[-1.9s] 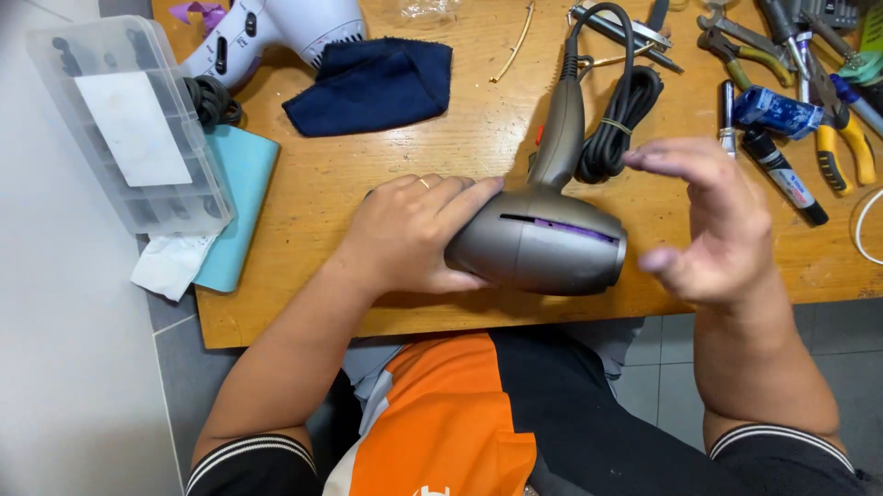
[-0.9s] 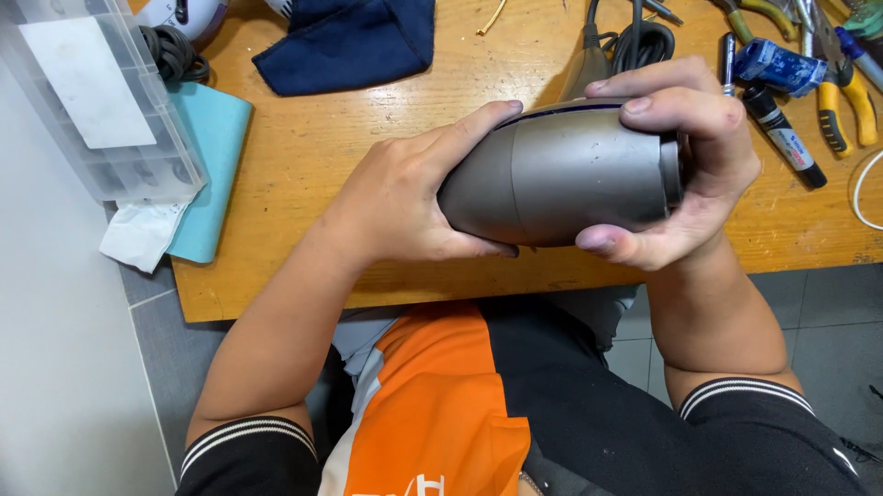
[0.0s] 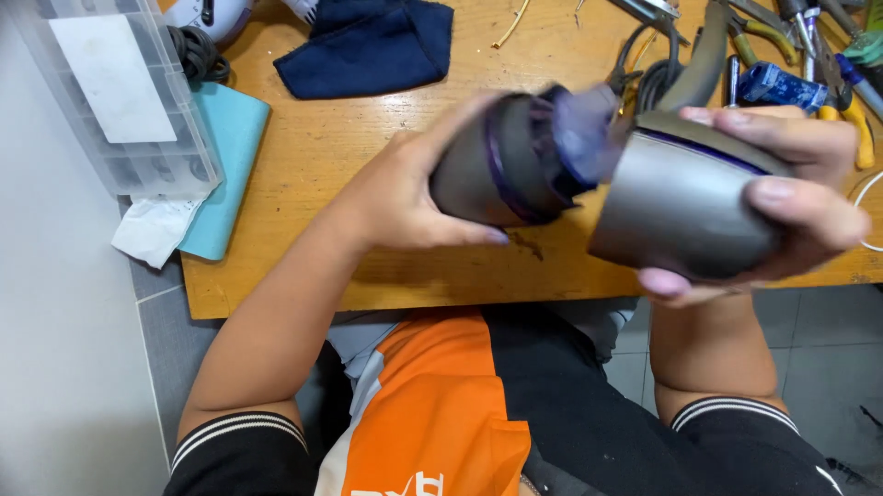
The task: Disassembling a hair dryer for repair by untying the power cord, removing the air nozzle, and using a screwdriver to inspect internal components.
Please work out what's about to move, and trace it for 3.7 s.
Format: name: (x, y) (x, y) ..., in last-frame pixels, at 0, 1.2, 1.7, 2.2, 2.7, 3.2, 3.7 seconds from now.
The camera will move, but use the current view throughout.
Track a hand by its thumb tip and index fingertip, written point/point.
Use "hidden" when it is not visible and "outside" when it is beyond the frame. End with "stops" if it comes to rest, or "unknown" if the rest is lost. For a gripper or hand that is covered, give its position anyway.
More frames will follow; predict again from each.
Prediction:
grey hair dryer body with purple fan and cord: (504, 158) (509, 236) (482, 229) stops
grey rear housing with grille and handle shell: (690, 196) (434, 80) (442, 76) (442, 76) (442, 76) (439, 74) (380, 76)
thin purple trim strip: (704, 149) hidden hidden hidden hidden hidden (397, 55)
left hand: (503, 254)/(510, 99) (488, 287)/(518, 182) unknown
right hand: (642, 285)/(745, 185) (423, 117)/(405, 35) (601, 78)/(602, 48) (694, 106)/(686, 114) (614, 159)/(629, 114) (635, 159)/(659, 119) (649, 100)/(662, 87)

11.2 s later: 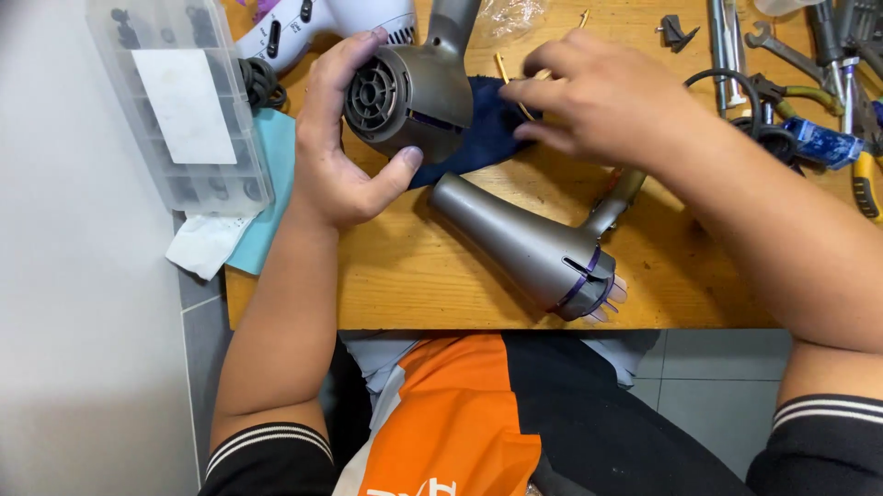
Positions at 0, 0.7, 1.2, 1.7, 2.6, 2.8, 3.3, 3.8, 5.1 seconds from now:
grey hair dryer body with purple fan and cord: (527, 248) (527, 248) (543, 256) (530, 256) (490, 195) (497, 202) (550, 275) (552, 268) (536, 279)
grey rear housing with grille and handle shell: (407, 99) (436, 98) stops
navy blue cloth: (486, 127) (743, 46) (797, 62) (854, 78) outside stops
left hand: (412, 147)/(378, 44) (436, 141)/(432, 60) (517, 323)/(549, 214) (498, 270)/(543, 217) (499, 261)/(493, 208) (503, 277)/(491, 206) (523, 334)/(545, 211) (524, 324)/(544, 207) (520, 299)/(527, 224)
right hand: (528, 127)/(515, 86) (789, 2)/(781, 34) unknown

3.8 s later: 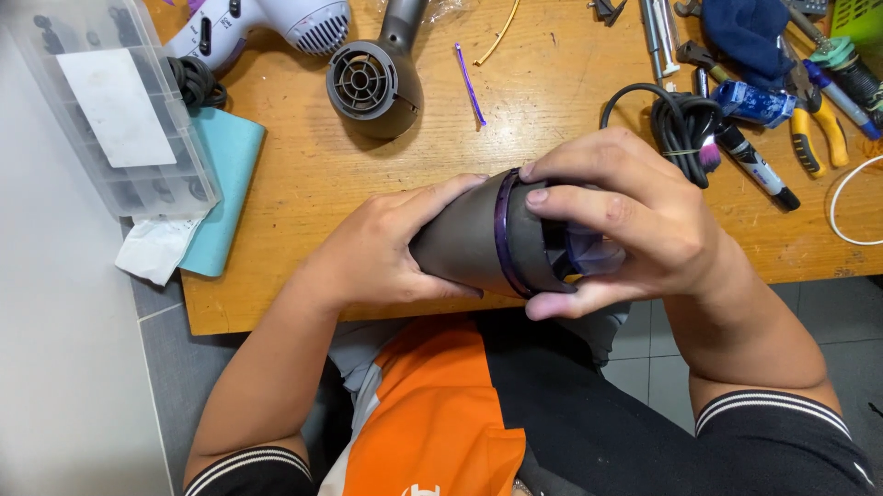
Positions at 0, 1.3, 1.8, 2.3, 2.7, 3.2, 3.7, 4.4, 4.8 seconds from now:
grey hair dryer body with purple fan and cord: (490, 234) (487, 253) (492, 255) (474, 235) (473, 214) (493, 170) (485, 154) (474, 153) (466, 178)
dark grey precision screwdriver: hidden hidden hidden (754, 55) (750, 215) (737, 171) (643, 166) (672, 112) outside
left hand: (475, 296)/(482, 178) (474, 275)/(473, 199) (479, 273)/(478, 199) (458, 273)/(448, 184) (465, 247)/(442, 161) (503, 226)/(494, 143) (495, 223)/(482, 119) (493, 218)/(471, 107) (482, 230)/(468, 135)
right hand: (524, 317)/(534, 200) (643, 29)/(666, 45) unknown

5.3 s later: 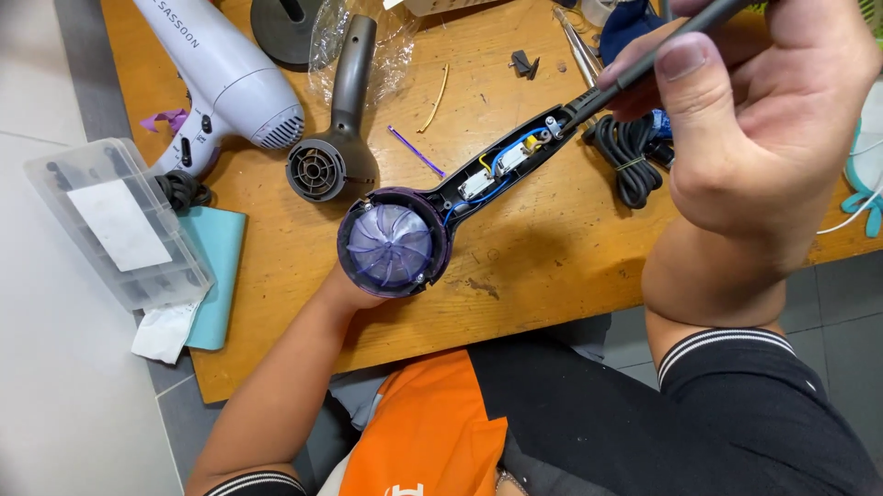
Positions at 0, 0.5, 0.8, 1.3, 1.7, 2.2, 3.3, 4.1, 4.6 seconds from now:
grey hair dryer body with purple fan and cord: (393, 242) (390, 244) (397, 240) (419, 231) (421, 228) (422, 227) (403, 234) (403, 230) (399, 240)
dark grey precision screwdriver: (655, 58) (645, 69) (628, 118) (514, 268) (483, 262) (472, 284) (427, 293) (410, 297) (377, 338)
left hand: (438, 296)/(423, 214) (436, 299)/(423, 214) (437, 292)/(419, 205) (441, 279)/(416, 190) (438, 277)/(415, 189) (441, 274)/(417, 187) (429, 279)/(418, 197) (433, 277)/(426, 199) (431, 278)/(428, 211)
right hand: (673, 24)/outside (617, 62)/(646, 50) (562, 133)/(588, 108) (476, 283)/(473, 252) (445, 280)/(444, 252) (426, 312)/(438, 268) (403, 302)/(394, 280) (410, 315)/(397, 299) (349, 348)/(412, 360)

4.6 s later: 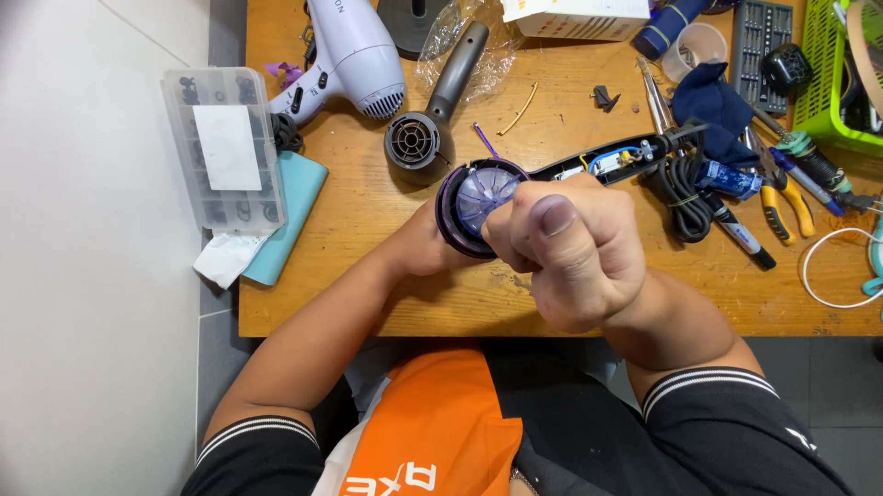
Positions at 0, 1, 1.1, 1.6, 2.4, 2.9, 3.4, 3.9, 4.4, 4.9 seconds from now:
dark grey precision screwdriver: (541, 223) (525, 219) (524, 215) (521, 214) (527, 209) (533, 215) (527, 213) (535, 215) stops
right hand: (547, 207)/(542, 262) (500, 237)/(532, 207) (505, 234)/(539, 206) (508, 236)/(524, 200) (517, 239)/(553, 202) (507, 233)/(559, 204) (511, 238)/(554, 205) (500, 229)/(565, 202) (511, 227)/(557, 200) (509, 218)/(553, 185)

